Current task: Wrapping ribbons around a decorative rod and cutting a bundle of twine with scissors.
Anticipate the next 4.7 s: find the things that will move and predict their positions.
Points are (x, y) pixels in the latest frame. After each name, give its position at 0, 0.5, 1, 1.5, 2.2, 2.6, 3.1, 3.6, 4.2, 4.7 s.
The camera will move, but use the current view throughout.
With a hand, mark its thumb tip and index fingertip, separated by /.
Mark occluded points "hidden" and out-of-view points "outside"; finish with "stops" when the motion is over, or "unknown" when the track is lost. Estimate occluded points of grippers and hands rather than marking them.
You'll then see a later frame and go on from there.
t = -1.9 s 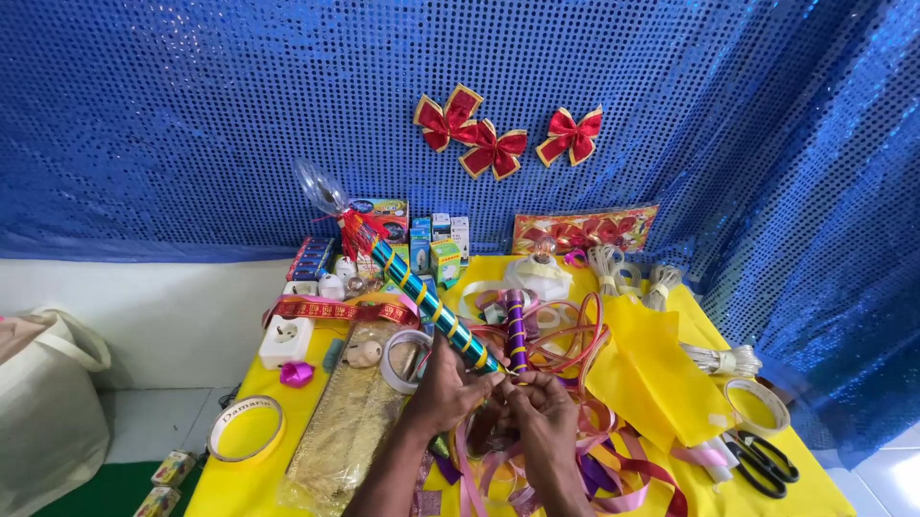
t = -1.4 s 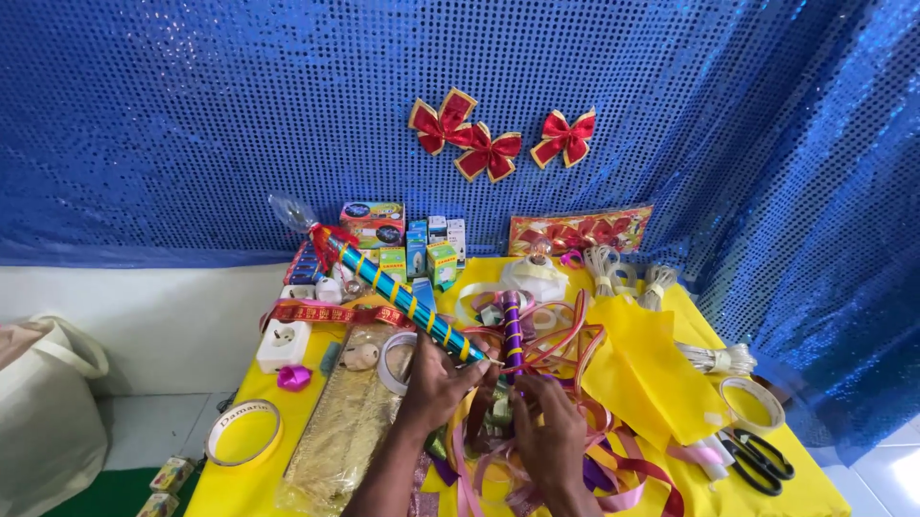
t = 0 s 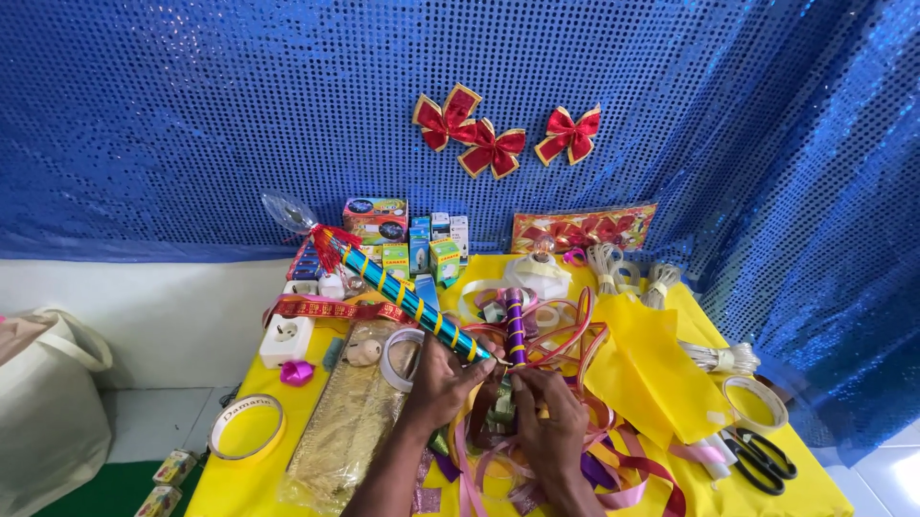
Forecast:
teal rod with yellow spiral, red tassel and bulb: (388, 287) (390, 286) (394, 288) (395, 286) (394, 284) (390, 282) (394, 280) (392, 285) (408, 274) (413, 273)
right hand: (515, 383)/(519, 373) (495, 382)/(504, 368) (496, 381)/(508, 370) (495, 388)/(523, 356) (502, 382)/(503, 373) (496, 392)/(496, 373) (493, 407)/(490, 373) (501, 401)/(504, 398) (490, 389)/(489, 397) (513, 377)/(515, 372)

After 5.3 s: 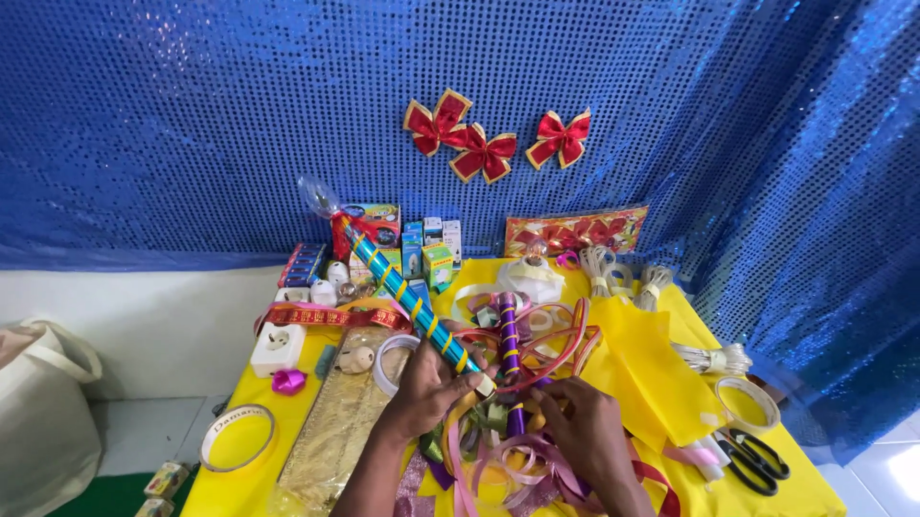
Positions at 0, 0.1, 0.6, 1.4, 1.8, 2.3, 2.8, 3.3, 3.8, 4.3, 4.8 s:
dark red ribbon with gold edges: (563, 359) (566, 361) (564, 337) (572, 339) (535, 349) (531, 353) (531, 352) (539, 357) (562, 355) stops
left hand: (478, 374)/(464, 333) (480, 377)/(467, 333) (485, 381)/(471, 338) (489, 384)/(477, 338) (485, 377)/(470, 339) (489, 382)/(473, 340) (487, 382)/(471, 340) (482, 373)/(462, 339) (484, 367)/(464, 335) (484, 372)/(462, 337) (494, 383)/(487, 366)
right hand: (533, 394)/(534, 395) (539, 387)/(540, 387) (516, 375)/(522, 382) (493, 354)/(490, 352) (513, 341)/(512, 341) (549, 370)/(530, 347) (541, 348)/(544, 325) (548, 365)/(553, 348) (499, 420)/(499, 407) (471, 432)/(469, 418) (465, 426)/(460, 417)

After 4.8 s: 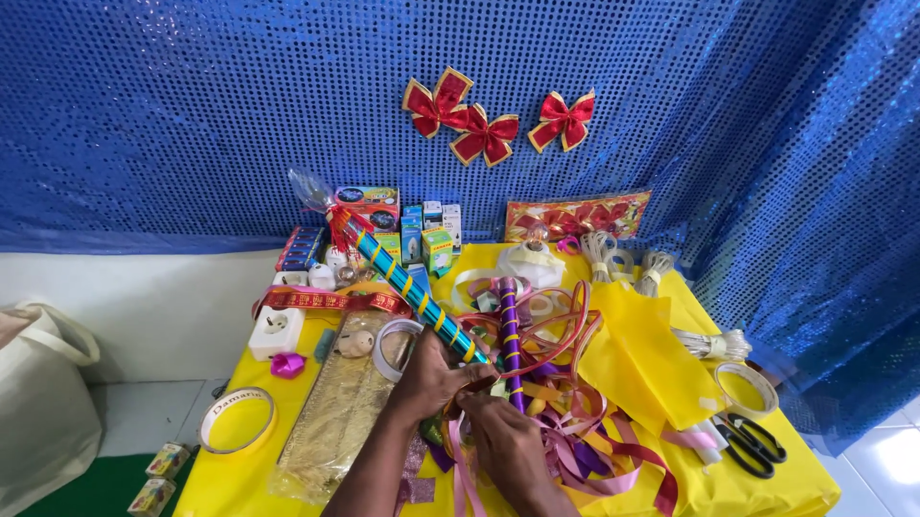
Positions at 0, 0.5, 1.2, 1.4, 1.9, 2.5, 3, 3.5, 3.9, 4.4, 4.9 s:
teal rod with yellow spiral, red tassel and bulb: (392, 273) (377, 281) (364, 285) (361, 286) (365, 285) (373, 285) (380, 284) (378, 287) (374, 287) (377, 290) (385, 282)
dark red ribbon with gold edges: (566, 339) (561, 334) (556, 330) (555, 331) (548, 327) (558, 331) (563, 334) (560, 333) (559, 332) (558, 332) (562, 343)
left hand: (496, 369)/(488, 351) (481, 352)/(471, 336) (477, 352)/(449, 327) (473, 349)/(451, 326) (481, 357)/(467, 332) (478, 352)/(468, 332) (487, 358)/(487, 344) (482, 357)/(463, 334) (478, 357)/(459, 330) (474, 357)/(454, 327) (483, 360)/(478, 342)
right hand: (466, 411)/(460, 402) (492, 401)/(487, 396) (464, 395)/(469, 411) (475, 406)/(472, 416) (527, 339)/(519, 351) (458, 410)/(453, 419) (462, 398)/(468, 410) (474, 404)/(467, 403) (459, 409)/(455, 426) (461, 407)/(462, 427) (497, 363)/(495, 348)

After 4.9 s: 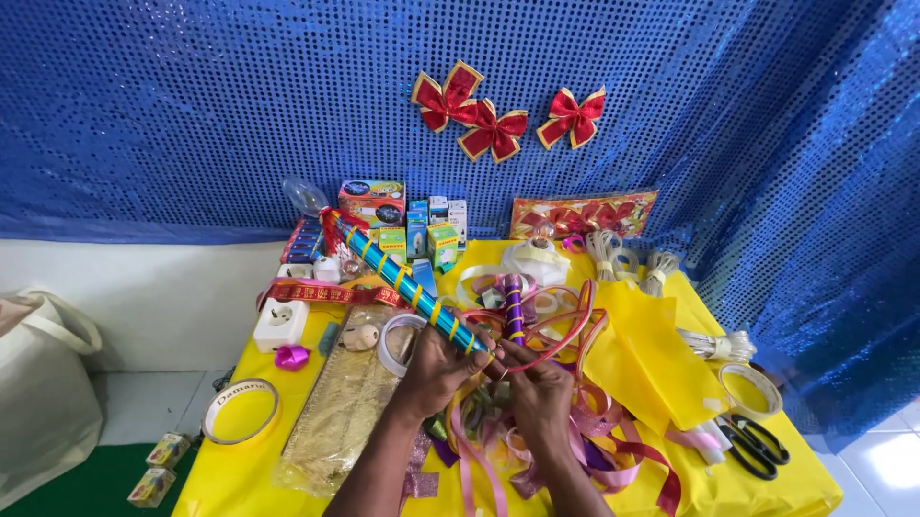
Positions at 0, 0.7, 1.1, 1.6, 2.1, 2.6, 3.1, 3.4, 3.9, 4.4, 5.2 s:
teal rod with yellow spiral, red tassel and bulb: (394, 274) (398, 268) (415, 265) (418, 263) (419, 267) (423, 262) (422, 260) (419, 261) (422, 262) (451, 262) (495, 273)
dark red ribbon with gold edges: (568, 339) (576, 323) (575, 321) (574, 321) (575, 328) (578, 330) (579, 331) (579, 331) (578, 327) (581, 325) (594, 332)
left hand: (491, 354)/(485, 336) (504, 365)/(503, 354) (511, 373)/(510, 365) (509, 370)/(504, 367) (504, 361)/(492, 347) (502, 362)/(469, 317) (500, 359)/(465, 351) (501, 356)/(475, 315) (505, 366)/(494, 363) (504, 384)/(505, 355) (478, 339)/(482, 296)
right hand: (503, 358)/(501, 343) (538, 353)/(538, 340) (524, 356)/(522, 346) (524, 367)/(527, 350) (515, 378)/(521, 363) (498, 388)/(503, 374) (483, 407)/(490, 382) (482, 413)/(481, 388) (491, 393)/(505, 378) (511, 362)/(518, 346) (494, 354)/(507, 324)

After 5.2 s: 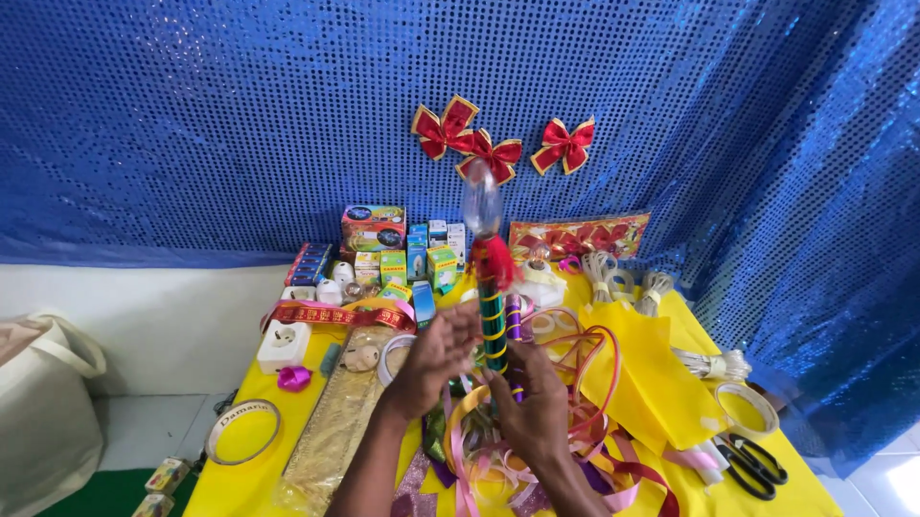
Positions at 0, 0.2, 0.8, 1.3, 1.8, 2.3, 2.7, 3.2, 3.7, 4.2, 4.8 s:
teal rod with yellow spiral, red tassel and bulb: (490, 294) (481, 297) (500, 299) (511, 282) (517, 200) (490, 183) (482, 212) stops
dark red ribbon with gold edges: (586, 352) (586, 354) (593, 352) (593, 352) (586, 320) (480, 310) (474, 317) (558, 343) stops
left hand: (473, 359)/(477, 317) (425, 289)/(447, 259) (540, 242)/(518, 204) (561, 229)/(528, 177) (558, 132)/(539, 123) (511, 119)/(502, 122) (501, 161)/(490, 155) (484, 146)/(484, 160) (471, 158)/(486, 168) (480, 173)/(475, 173) (457, 197)/(440, 186)
right hand: (489, 374)/(502, 344) (482, 374)/(499, 346) (490, 375)/(511, 355) (493, 362)/(506, 343) (496, 267)/(512, 252) (475, 227)/(488, 217) (468, 244)/(476, 240) (463, 249)/(477, 243) (464, 249)/(475, 244) (468, 250)/(479, 240) (498, 266)/(503, 242)

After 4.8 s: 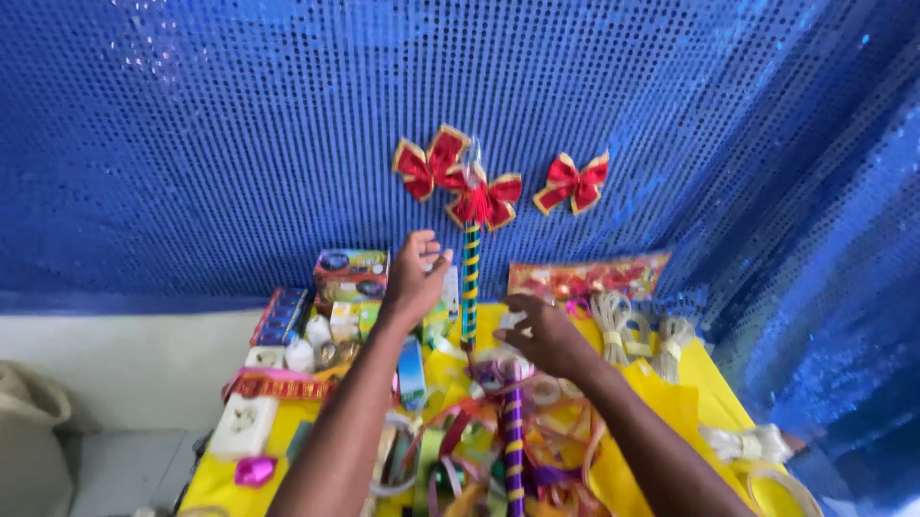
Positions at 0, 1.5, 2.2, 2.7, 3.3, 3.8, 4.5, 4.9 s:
purple rod with yellow spiral: (513, 445) (501, 427) (503, 416) (457, 428) (465, 451) (475, 409) (443, 420) (443, 425)
left hand: (450, 253)/(430, 236) (534, 492)/(512, 457) (533, 470)/(516, 446) (470, 496)/(484, 471) outside outside/(494, 474) outside/(472, 472) outside/(474, 499)
right hand: (498, 335)/(504, 303) outside outside outside outside outside outside outside

